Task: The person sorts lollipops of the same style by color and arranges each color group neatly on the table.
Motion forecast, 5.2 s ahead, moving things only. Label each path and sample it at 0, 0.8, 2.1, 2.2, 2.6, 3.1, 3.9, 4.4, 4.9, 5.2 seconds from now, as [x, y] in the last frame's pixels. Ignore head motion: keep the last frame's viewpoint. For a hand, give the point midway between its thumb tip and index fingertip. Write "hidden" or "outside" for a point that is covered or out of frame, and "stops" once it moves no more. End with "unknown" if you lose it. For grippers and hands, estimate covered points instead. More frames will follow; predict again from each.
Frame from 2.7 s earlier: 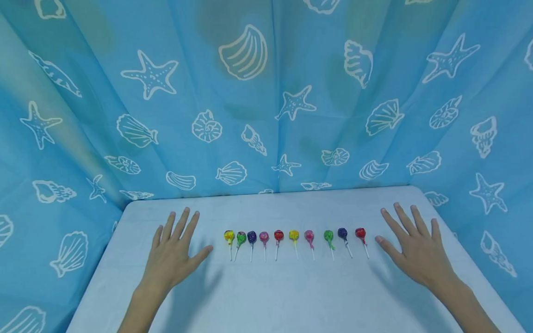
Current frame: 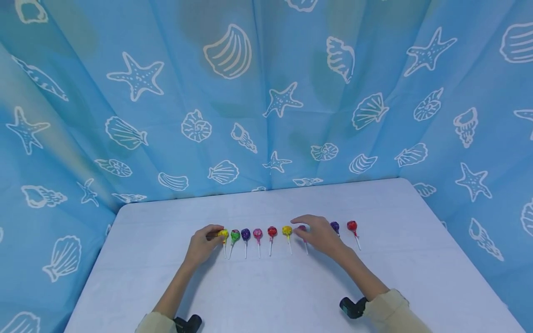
yellow lollipop: [224, 237] [223, 236] [219, 209] stops
yellow lollipop: [287, 232] [286, 232] [286, 232] [287, 232] [287, 232] [287, 232] [288, 220] [276, 210] [259, 203] [249, 202]
left hand: [230, 230] [230, 229] [224, 204] stops
right hand: [296, 225] [289, 228] [289, 227] [289, 227] [288, 228] [288, 227] [289, 217] [279, 207] [262, 200] [253, 198]

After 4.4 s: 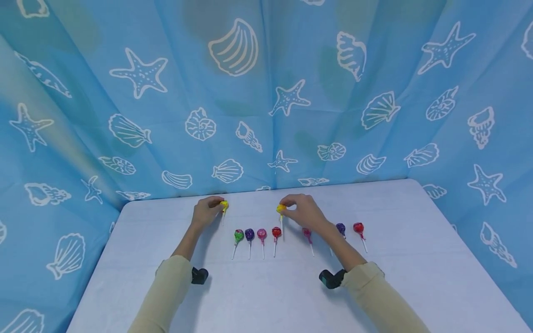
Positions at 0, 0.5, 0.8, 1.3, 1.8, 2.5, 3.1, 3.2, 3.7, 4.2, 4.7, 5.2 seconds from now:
yellow lollipop: [281, 211] [263, 203] [253, 201] [242, 203] [235, 206] stops
right hand: [284, 207] [266, 200] [257, 198] [247, 199] [240, 202] [240, 200] [239, 200] [239, 201] [240, 200] [243, 199] [252, 194] [269, 190]

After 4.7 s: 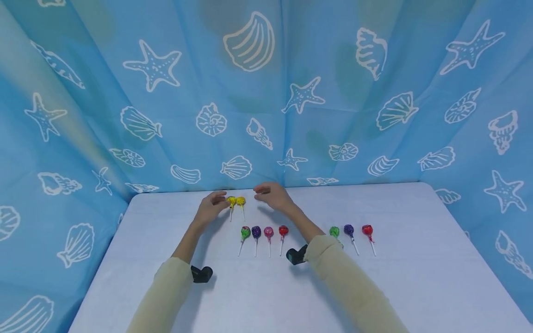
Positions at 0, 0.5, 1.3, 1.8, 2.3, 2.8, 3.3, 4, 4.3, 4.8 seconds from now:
green lollipop: [245, 234] [245, 234] [245, 234] [245, 234] [245, 234] [245, 234] [243, 235] [241, 236] [236, 236] [230, 232]
left hand: [234, 196] [240, 205] [254, 222] [256, 227] [254, 229] [252, 230] [251, 230] [248, 231] [243, 230] [237, 226]
right hand: [260, 192] [278, 189] [316, 207] [341, 217] [341, 225] [339, 226] [338, 227] stops

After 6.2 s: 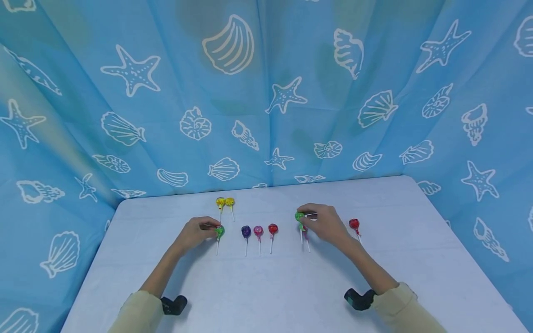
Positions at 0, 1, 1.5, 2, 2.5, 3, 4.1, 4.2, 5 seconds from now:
green lollipop: [300, 218] [240, 221] [232, 226] stops
left hand: [226, 226] [226, 225] [226, 225] [226, 225] [225, 225] [226, 224] [221, 223] [223, 222] [246, 226]
right hand: [301, 214] [244, 216] [237, 221] [237, 221] [235, 222] [235, 221] [263, 209] [267, 209] [297, 211]

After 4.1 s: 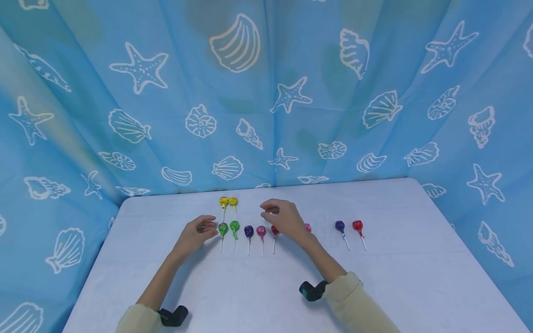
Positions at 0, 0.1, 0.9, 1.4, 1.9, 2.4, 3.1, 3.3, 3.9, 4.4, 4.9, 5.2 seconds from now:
purple lollipop: [249, 233] [249, 233] [249, 233] [249, 233] [252, 231] [252, 231] [251, 231] [250, 230] [230, 245] [219, 257] stops
purple lollipop: [340, 228] [340, 228] [340, 228] [340, 228] [340, 228] [340, 227] [338, 226] [337, 225] [337, 225] [337, 225] [326, 222] [308, 228]
left hand: [224, 222] [226, 221] [249, 225] [255, 226] [258, 226] [259, 226] [257, 227] [256, 227] [237, 239] [226, 251] stops
right hand: [266, 209] [270, 209] [301, 211] [329, 211] [348, 219] [344, 223] [340, 221] [339, 221] [339, 221] [339, 221] [327, 219] [311, 223]

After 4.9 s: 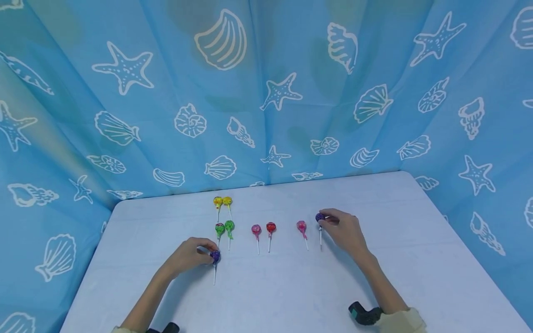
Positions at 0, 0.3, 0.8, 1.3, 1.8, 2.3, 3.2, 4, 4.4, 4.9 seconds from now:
purple lollipop: [321, 219] [303, 225] [271, 236] [242, 250] [229, 255] stops
right hand: [322, 216] [306, 220] [275, 231] [246, 244] [234, 249] stops

